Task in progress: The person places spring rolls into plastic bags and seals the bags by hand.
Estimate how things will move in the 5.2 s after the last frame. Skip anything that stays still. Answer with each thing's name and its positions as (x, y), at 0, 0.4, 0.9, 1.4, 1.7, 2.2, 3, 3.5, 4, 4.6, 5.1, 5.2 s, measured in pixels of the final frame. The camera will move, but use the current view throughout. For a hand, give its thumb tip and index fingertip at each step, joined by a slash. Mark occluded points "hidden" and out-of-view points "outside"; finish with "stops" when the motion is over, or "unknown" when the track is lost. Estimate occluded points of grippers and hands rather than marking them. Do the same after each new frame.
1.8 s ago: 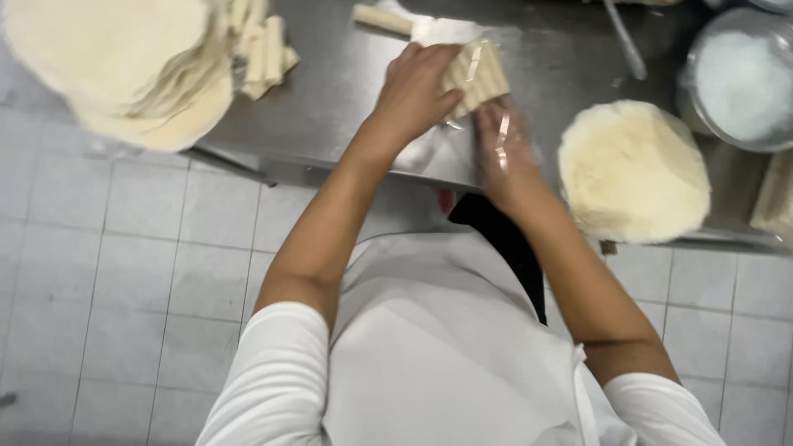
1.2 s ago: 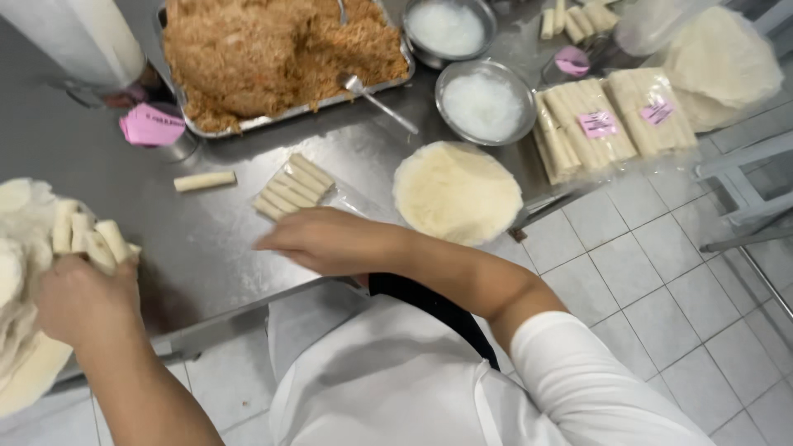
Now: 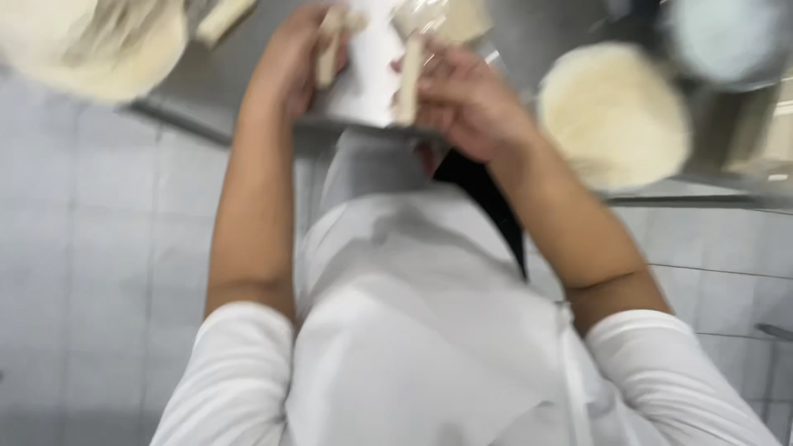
spring roll: (323, 90) (323, 90) (323, 90) (323, 90) (323, 90) (323, 90) (323, 90) (323, 90) (323, 90) (308, 135) (317, 137) (319, 136)
spring roll: (328, 47) (340, 99) (332, 100) (364, 109) (371, 115) (324, 159) (335, 166) (340, 164) (312, 171) (294, 168) (299, 163) (301, 164)
spring roll: (409, 79) (365, 89) (372, 83) (382, 105) (391, 114) (336, 155) (348, 156) (354, 153) (321, 165) (302, 155) (310, 151) (311, 152)
left hand: (335, 48)/(344, 29) (340, 81)/(343, 67) (332, 94)/(346, 60) (356, 84)/(369, 74) (379, 112)/(378, 70) (333, 147)/(312, 116) (332, 147)/(344, 126) (347, 149)/(340, 110) (324, 162)/(295, 134) (291, 141)/(302, 124) (299, 141)/(303, 122) (301, 143)/(304, 124)
right hand: (417, 89)/(413, 46) (367, 91)/(364, 50) (377, 84)/(372, 48) (388, 109)/(383, 67) (395, 123)/(394, 87) (344, 157)/(331, 124) (354, 156)/(337, 129) (357, 159)/(348, 126) (337, 155)/(316, 136) (315, 135)/(301, 119) (322, 139)/(310, 119) (323, 140)/(310, 123)

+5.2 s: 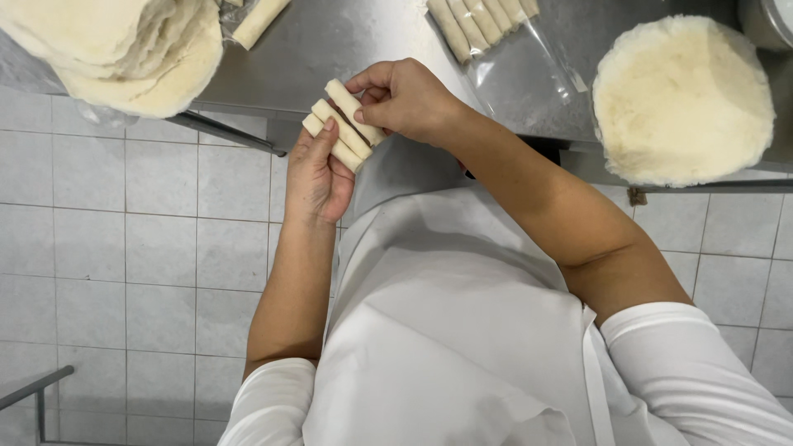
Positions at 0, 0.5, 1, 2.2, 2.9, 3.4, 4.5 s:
spring roll: (354, 111) (354, 114) (295, 135) (361, 105) (348, 129) (378, 115) hidden
spring roll: (332, 142) (333, 138) (287, 159) (348, 118) (336, 144) (363, 131) hidden
spring roll: (343, 129) (345, 124) (295, 147) hidden hidden hidden hidden
spring roll: (260, 20) (260, 20) (260, 20) (376, 93) (358, 119) (384, 104) hidden
spring roll: outside outside outside outside (377, 25) (390, 93) (407, 92)
left hand: (332, 119)/(335, 97) (334, 114)/(337, 95) (301, 131)/(278, 103) (364, 90)/(362, 57) (357, 115)/(356, 96) (390, 95)/(381, 75) (394, 100)/(400, 71)
right hand: (357, 116)/(342, 96) (361, 116)/(342, 94) (292, 56)/(269, 50) (376, 93)/(360, 71) (395, 40)/(390, 6) (408, 102)/(393, 70) (406, 148)/(427, 73)

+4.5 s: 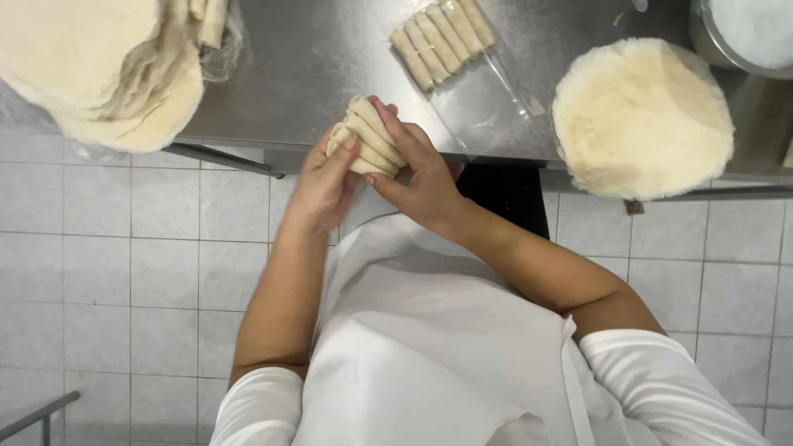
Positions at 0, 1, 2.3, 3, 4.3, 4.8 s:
clear plastic bag of spring rolls: (444, 46) (444, 46) (466, 51) (468, 51) (467, 42) (466, 42)
spring roll: (374, 121) (513, 173) hidden hidden hidden hidden
left hand: (353, 132)/(361, 105) (503, 133)/(499, 138) (479, 143)/(514, 105) (490, 138)/(525, 96) (443, 35)/outside (431, 46)/outside
right hand: (369, 175)/(382, 106) (515, 200)/(527, 157) (489, 120)/(527, 78) (526, 130)/(540, 96) (465, 87)/(485, 34) (469, 91)/(481, 35)

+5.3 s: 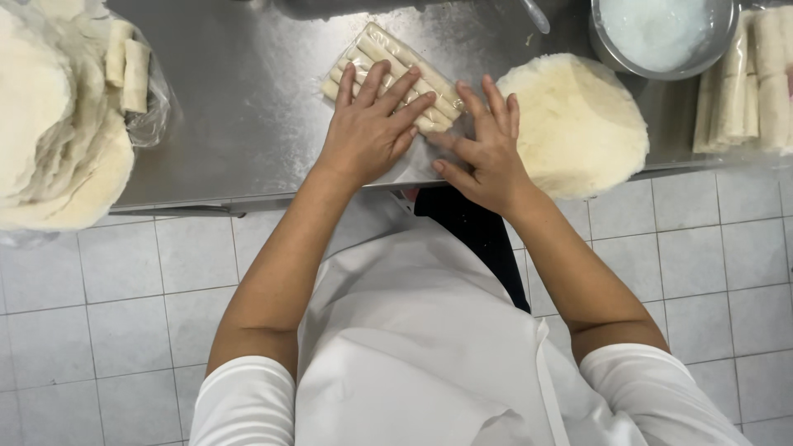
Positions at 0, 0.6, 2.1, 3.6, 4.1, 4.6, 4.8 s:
pair of spring rolls: (128, 66) (128, 66) (395, 163) (379, 234) (356, 216) (352, 195) (344, 212)
left hand: (419, 130)/(434, 96) (419, 129)/(432, 96) (373, 164)/(398, 143) (385, 249)/(373, 184) (335, 199)/(360, 173) (339, 188)/(357, 174) (340, 192)/(313, 162)
right hand: (434, 161)/(428, 145) (434, 165)/(436, 137) (417, 181)/(427, 140) (391, 243)/(394, 219) (368, 217)/(366, 191) (367, 232)/(348, 187) (356, 254)/(348, 195)

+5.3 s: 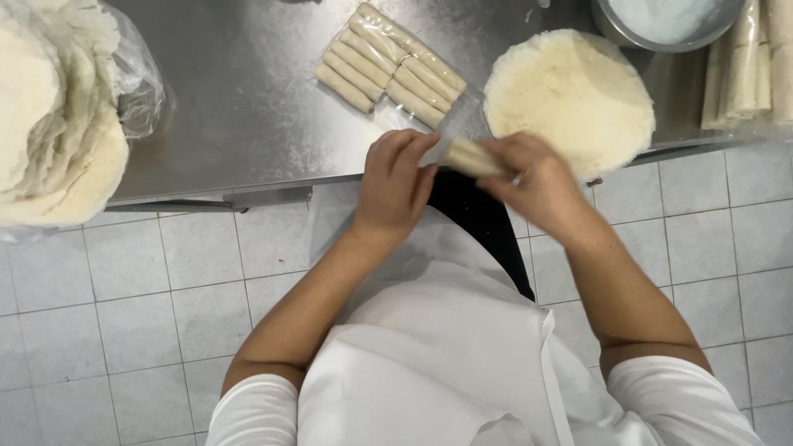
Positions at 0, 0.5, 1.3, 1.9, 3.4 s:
clear plastic bag of spring rolls: (392, 69) (389, 72) (383, 87) stops
pair of spring rolls: (476, 160) (438, 158) hidden hidden hidden
left hand: (433, 160)/(433, 128) (407, 153)/(432, 115) (404, 171)/(417, 142) (372, 129)/(352, 85) (309, 42)/(322, 19)
right hand: (474, 181)/(476, 144) (432, 157)/(430, 141) (409, 169)/(412, 164) (426, 174)/(410, 164) (399, 156)/(389, 154)

